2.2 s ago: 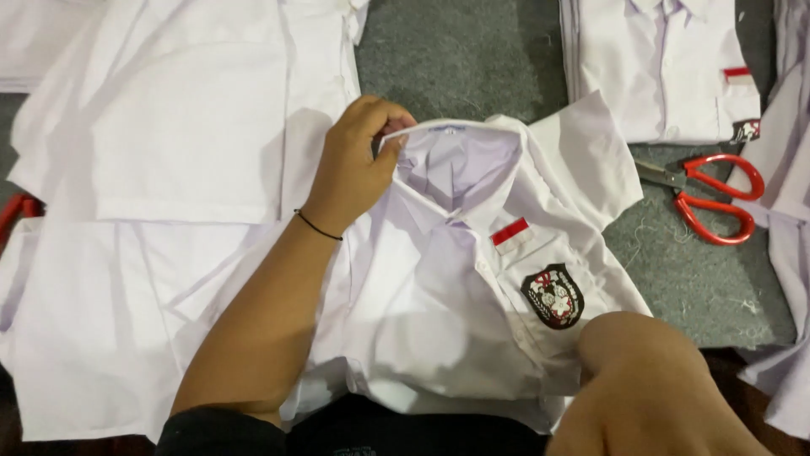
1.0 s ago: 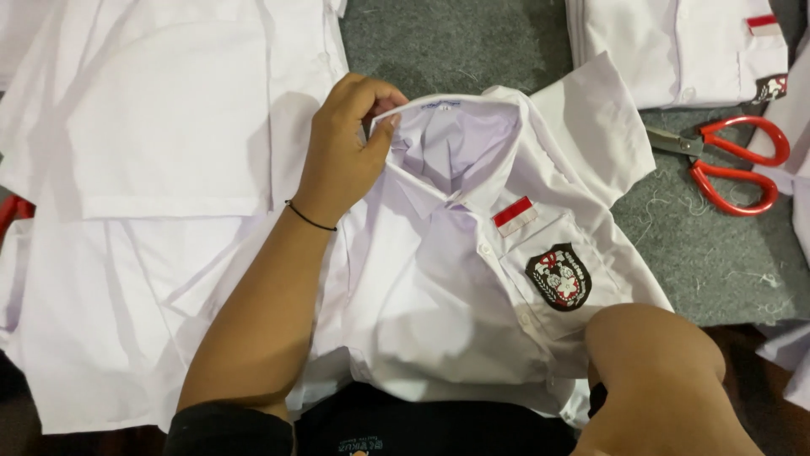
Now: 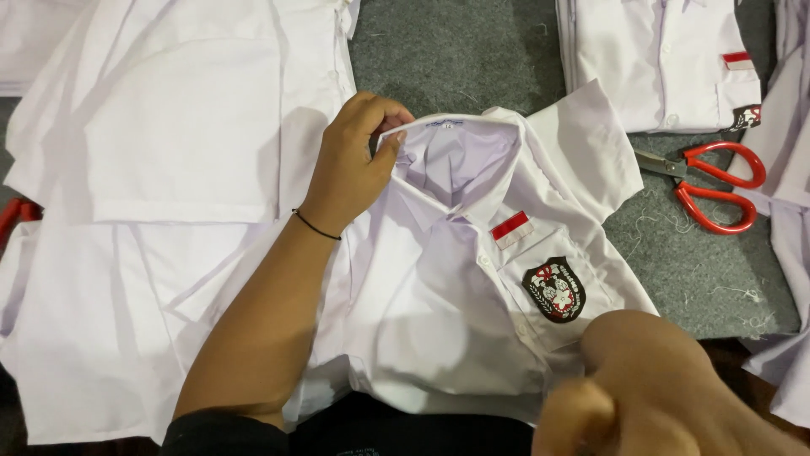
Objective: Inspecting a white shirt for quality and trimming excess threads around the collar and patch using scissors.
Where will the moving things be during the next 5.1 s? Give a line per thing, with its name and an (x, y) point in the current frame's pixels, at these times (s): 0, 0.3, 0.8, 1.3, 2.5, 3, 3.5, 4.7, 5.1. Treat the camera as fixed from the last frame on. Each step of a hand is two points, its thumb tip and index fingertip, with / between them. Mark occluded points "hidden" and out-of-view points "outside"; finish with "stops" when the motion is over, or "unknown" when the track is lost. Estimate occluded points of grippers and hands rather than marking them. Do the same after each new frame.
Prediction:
left hand: (398, 132)/(408, 125) (401, 132)/(408, 124) (394, 125)/(402, 124) (378, 115)/(392, 100) (399, 122)/(389, 124) (381, 116)/(386, 141) (378, 127)/(396, 141) (386, 126)/(400, 127) (400, 131)/(395, 118)

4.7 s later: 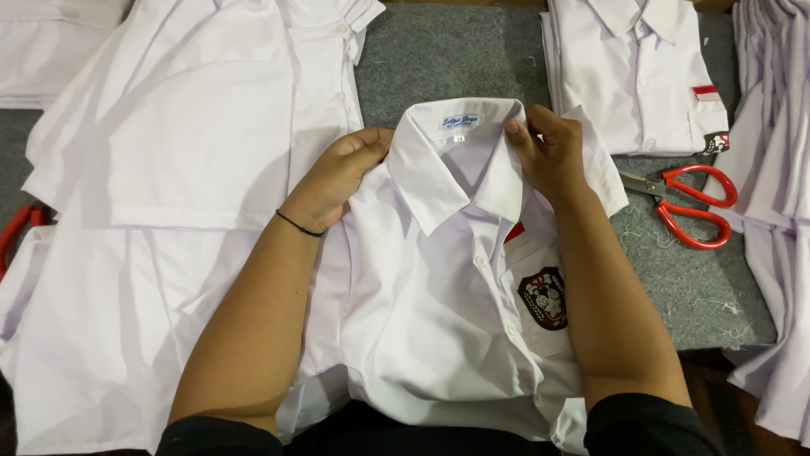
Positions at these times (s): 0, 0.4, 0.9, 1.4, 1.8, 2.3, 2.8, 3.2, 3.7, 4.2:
white shirt with crest patch: (466, 270) (466, 270) (465, 269) (465, 268) (464, 267) (465, 276) (486, 290) (525, 301) (514, 288) (512, 291)
left hand: (393, 141)/(406, 143) (407, 146)/(401, 135) (393, 140)/(391, 136) (402, 144)/(389, 147) (393, 153)/(398, 133) (462, 183)/(463, 162) (418, 157)/(440, 150) (437, 128)/(453, 121) (511, 209)/(542, 194) (526, 289)/(544, 252)
right hand: (510, 119)/(522, 139) (503, 122)/(519, 143) (496, 129)/(514, 146) (508, 124)/(516, 156) (484, 145)/(495, 143) (465, 188)/(464, 168) (605, 189)/(613, 191) (789, 93)/(804, 105) (627, 179)/(621, 166) (565, 225)/(567, 214)

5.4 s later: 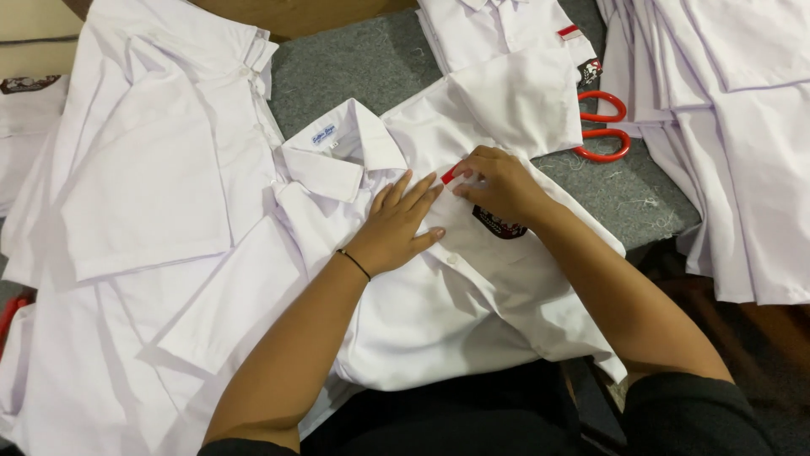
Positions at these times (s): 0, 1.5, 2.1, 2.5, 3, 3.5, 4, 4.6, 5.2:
red-handled scissors: (592, 127) (592, 127) (592, 123) (588, 139) (666, 157) (599, 211) (590, 209) stops
left hand: (443, 232)/(442, 190) (460, 229)/(455, 184) (502, 186)/(500, 182) (490, 182)/(496, 187) (487, 176)/(492, 178) (507, 201)/(499, 180) stops
right hand: (458, 191)/(458, 175) (512, 184)/(515, 180) (602, 132)/(604, 115) (597, 156)/(610, 138) (654, 173)/(691, 169) (597, 231)/(619, 213) (590, 229)/(603, 202) (587, 233)/(602, 205) (590, 226)/(600, 202)

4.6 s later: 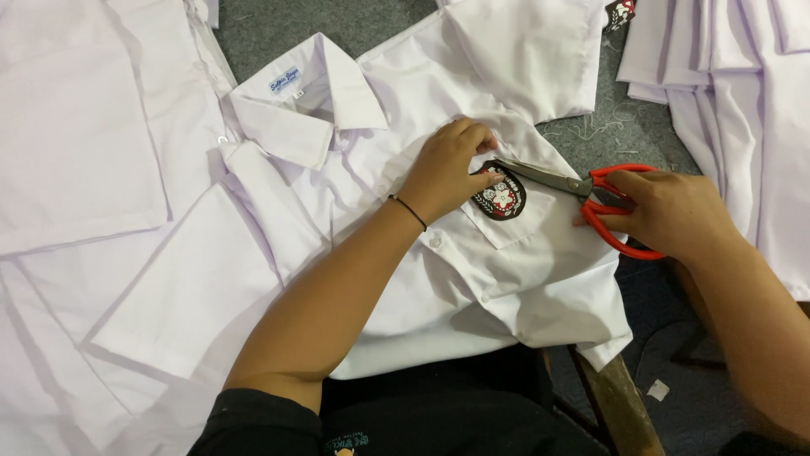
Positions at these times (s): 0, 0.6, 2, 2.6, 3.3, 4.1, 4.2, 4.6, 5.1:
white shirt with crest patch: (413, 214) (412, 214) (414, 215) (412, 219) (414, 224) stops
red-handled scissors: (595, 194) (595, 195) (633, 159) stops
left hand: (498, 179)/(491, 154) (498, 179)/(491, 153) (501, 173)/(498, 130) (522, 398)/(542, 392) (499, 394)/(501, 382) (516, 324)/(536, 293) (503, 330)/(520, 282) (501, 310)/(510, 258) (422, 282)/(418, 223)
right hand: (589, 218)/(610, 186) (592, 210)/(608, 182) (625, 175)/(664, 162) (555, 212)/(550, 198) (530, 228)/(528, 215) (531, 233)/(533, 220) (532, 234)/(533, 222) (531, 234)/(531, 221) (526, 231)/(525, 219)

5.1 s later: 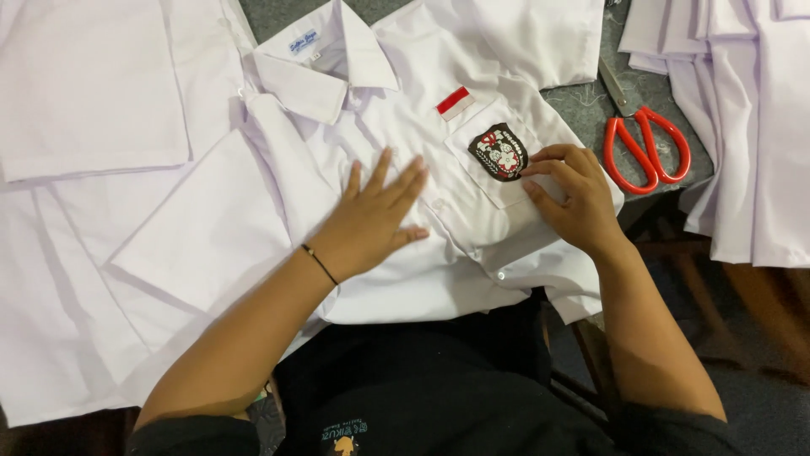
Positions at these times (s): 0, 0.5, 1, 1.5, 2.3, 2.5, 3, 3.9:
white shirt with crest patch: (418, 180) (407, 182) (398, 187) (382, 191) (400, 187) (388, 188) (367, 180) (374, 165)
left hand: (425, 228)/(423, 174) (408, 281)/(418, 224) (209, 200)/(179, 189) (126, 255)/(101, 229) (322, 109)/(305, 67) (315, 107)/(297, 72) (241, 65)/(233, 47) (254, 46)/(245, 62)
right hand: (526, 184)/(526, 172) (521, 182)/(519, 172) (535, 138)/(544, 116) (531, 122)/(538, 99) (524, 108)/(525, 96) (425, 90)/(414, 79) outside/(298, 4) outside/(299, 6)

